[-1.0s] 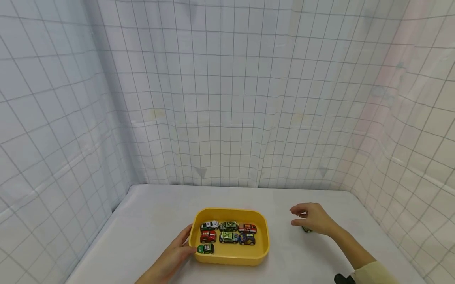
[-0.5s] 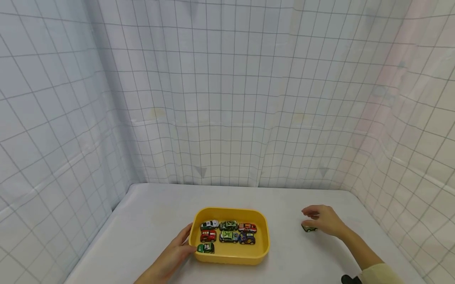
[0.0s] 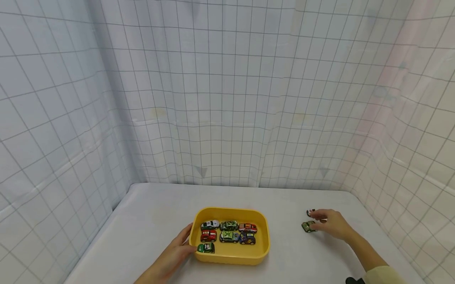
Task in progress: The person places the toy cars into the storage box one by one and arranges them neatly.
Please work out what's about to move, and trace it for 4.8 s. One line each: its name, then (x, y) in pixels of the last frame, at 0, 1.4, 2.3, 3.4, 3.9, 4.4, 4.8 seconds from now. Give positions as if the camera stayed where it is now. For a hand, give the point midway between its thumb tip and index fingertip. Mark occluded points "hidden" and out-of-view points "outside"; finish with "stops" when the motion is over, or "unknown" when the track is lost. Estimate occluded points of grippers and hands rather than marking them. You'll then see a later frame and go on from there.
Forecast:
olive green camouflage toy car: (310, 226) (309, 225) (304, 220) (286, 219) (277, 218) (262, 220) (250, 226)
right hand: (302, 220) (302, 226) (297, 221) (279, 219) (269, 219) (254, 222) (243, 228)

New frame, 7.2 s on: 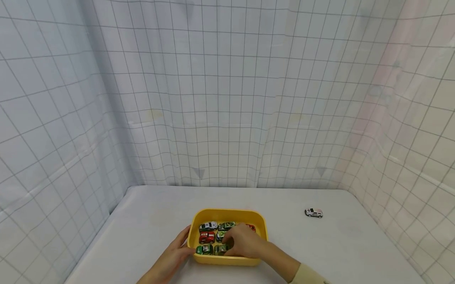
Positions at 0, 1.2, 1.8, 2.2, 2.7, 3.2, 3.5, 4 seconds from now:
right hand: (214, 251) (223, 239) (232, 235) (239, 228) (252, 219) (268, 213) (277, 211) (291, 209)

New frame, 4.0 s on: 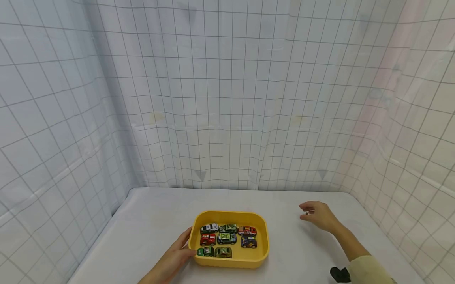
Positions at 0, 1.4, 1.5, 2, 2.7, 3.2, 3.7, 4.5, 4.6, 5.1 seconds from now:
white and pink toy car: hidden (315, 215) (315, 214) (315, 215) (314, 209) (304, 208) (297, 209) (284, 210) (282, 211) (272, 215)
right hand: (292, 211) (308, 215) (308, 215) (308, 216) (307, 210) (297, 209) (289, 209) (277, 212) (275, 212) (264, 217)

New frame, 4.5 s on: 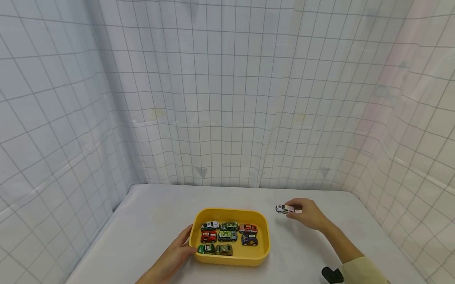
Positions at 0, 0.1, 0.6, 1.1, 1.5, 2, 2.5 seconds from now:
white and pink toy car: (285, 209) (284, 210) (273, 214) (262, 220) (252, 230) (245, 240) hidden
right hand: (278, 210) (276, 211) (265, 216) (254, 222) (245, 232) (238, 240) unknown

